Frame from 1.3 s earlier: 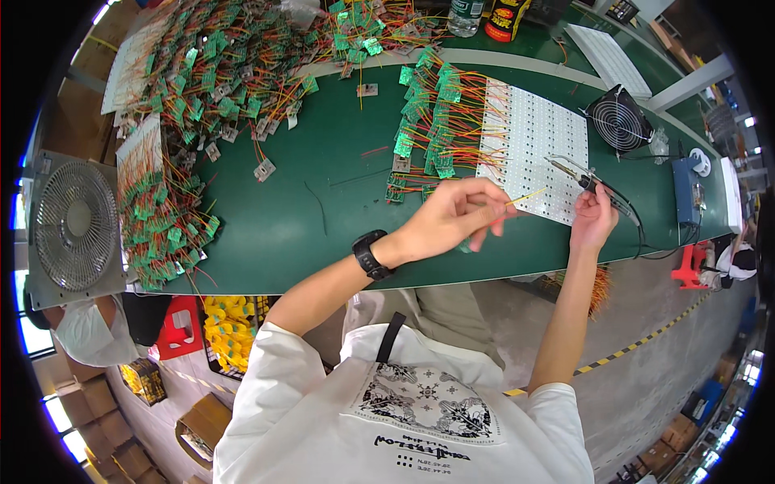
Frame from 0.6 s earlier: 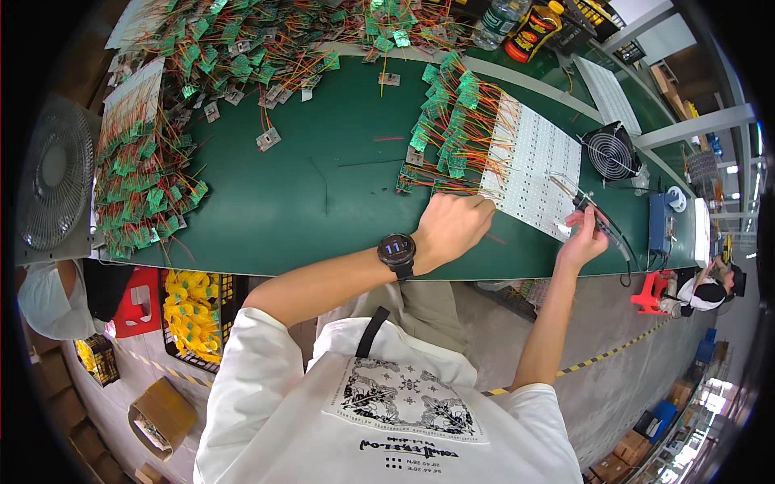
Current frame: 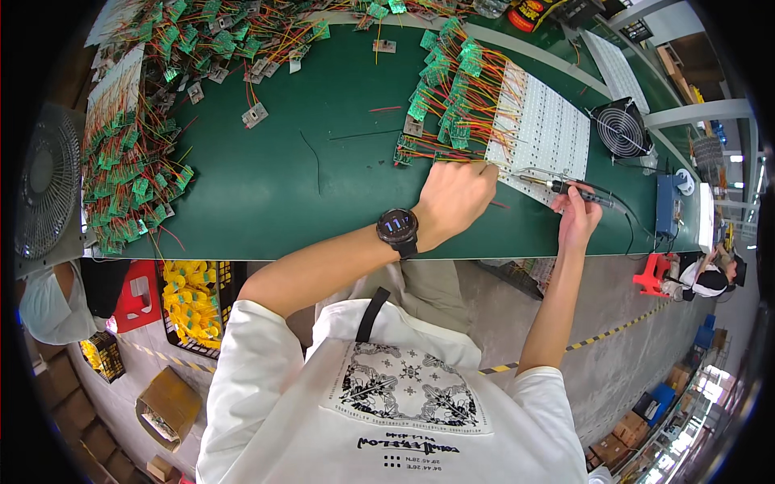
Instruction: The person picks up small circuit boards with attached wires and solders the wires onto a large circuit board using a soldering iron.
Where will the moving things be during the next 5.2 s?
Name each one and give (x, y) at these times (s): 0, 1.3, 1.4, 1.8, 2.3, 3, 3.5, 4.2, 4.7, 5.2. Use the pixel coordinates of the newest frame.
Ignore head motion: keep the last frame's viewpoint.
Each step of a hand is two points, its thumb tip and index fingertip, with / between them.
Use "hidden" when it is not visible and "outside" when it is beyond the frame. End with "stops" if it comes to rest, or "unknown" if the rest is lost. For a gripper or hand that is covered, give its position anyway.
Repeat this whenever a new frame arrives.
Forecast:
left hand: (488, 182)/(484, 181) (493, 185)/(487, 183) (499, 190)/(491, 188) (506, 217)/(489, 211) (496, 185)/(490, 179) stops

